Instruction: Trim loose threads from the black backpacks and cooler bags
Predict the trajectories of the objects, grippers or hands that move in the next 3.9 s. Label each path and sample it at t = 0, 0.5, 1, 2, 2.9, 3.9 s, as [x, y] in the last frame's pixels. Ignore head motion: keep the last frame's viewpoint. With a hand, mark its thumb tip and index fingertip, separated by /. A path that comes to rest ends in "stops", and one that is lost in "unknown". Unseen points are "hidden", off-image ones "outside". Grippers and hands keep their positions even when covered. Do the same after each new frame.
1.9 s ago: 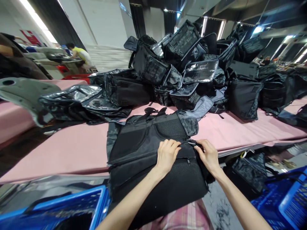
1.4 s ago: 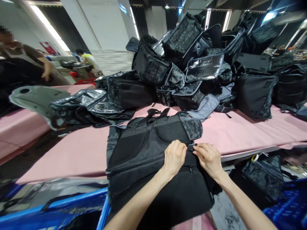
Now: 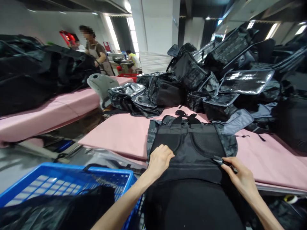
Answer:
black camouflage cooler backpack: [191, 174] [189, 169] [190, 164] [189, 167] stops
small black thread snips: [223, 163] [227, 169] [210, 141] [204, 140] [183, 136] [186, 138]
left hand: [173, 153]/[172, 158] [202, 139]/[203, 139] [192, 142]/[194, 143] [178, 162]/[183, 161] [175, 132]/[173, 127] [175, 132]/[174, 126]
right hand: [224, 166]/[223, 162] [229, 171]/[227, 166] [213, 142]/[211, 140] [204, 139]/[204, 140] [185, 137]/[184, 135] [187, 138]/[186, 137]

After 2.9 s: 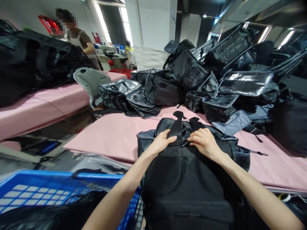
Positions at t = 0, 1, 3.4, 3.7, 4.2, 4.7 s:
black camouflage cooler backpack: [192, 178] [192, 177] outside outside [278, 157] [286, 156]
small black thread snips: [187, 142] [189, 144] outside outside outside outside
right hand: [189, 143]/[188, 141] [191, 144]/[190, 143] outside outside outside outside

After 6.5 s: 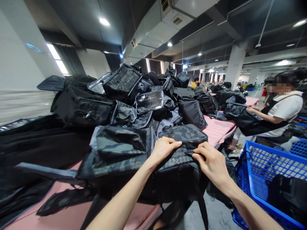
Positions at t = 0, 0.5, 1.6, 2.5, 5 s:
black camouflage cooler backpack: [148, 161] [148, 161] [155, 160] [122, 205] hidden
small black thread snips: [192, 155] [190, 155] hidden outside [165, 152]
left hand: [181, 142]/[171, 151] [181, 142]/[172, 151] [141, 186]/[137, 171] [142, 169]/[134, 167] unknown
right hand: [193, 153]/[193, 154] [194, 152]/[193, 153] [189, 121]/[190, 123] [134, 222]/[131, 207] [158, 155]/[159, 155]

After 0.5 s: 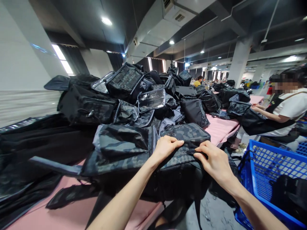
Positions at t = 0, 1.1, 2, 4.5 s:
black camouflage cooler backpack: [151, 160] [158, 159] [126, 202] hidden
small black thread snips: [193, 154] hidden outside [168, 150]
left hand: [184, 141]/[175, 150] [144, 183]/[140, 169] [145, 168]/[137, 165] unknown
right hand: [197, 152]/[197, 152] [192, 120]/[194, 122] [138, 219]/[135, 205] [161, 153]/[162, 154]

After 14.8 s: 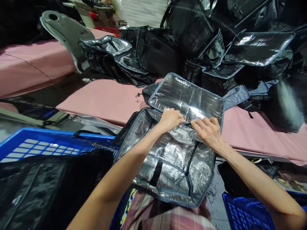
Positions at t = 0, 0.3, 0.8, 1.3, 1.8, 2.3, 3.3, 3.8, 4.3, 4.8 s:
black camouflage cooler backpack: [172, 144] [171, 145] [170, 145] [171, 144] [172, 144] [175, 147] [180, 146] stops
small black thread snips: [189, 124] [188, 123] [184, 122] [193, 126] [190, 128] [191, 128] [188, 124] [185, 124] [186, 124] [193, 130]
left hand: [183, 118]/[181, 124] [182, 118]/[179, 124] [180, 117]/[182, 121] [186, 129]/[184, 129] [186, 130]/[187, 135] [175, 122]/[176, 123] [177, 124]/[177, 126] [178, 123]/[177, 126] [179, 126]/[178, 132] [183, 126]/[180, 129]
right hand: [199, 124]/[193, 125] [198, 125]/[192, 124] [191, 119]/[190, 123] [202, 125]/[197, 122] [199, 128]/[197, 131] [195, 128]/[194, 127] [193, 126]/[192, 124] [190, 124]/[189, 124] [190, 125]/[190, 125] [198, 131]/[197, 130]

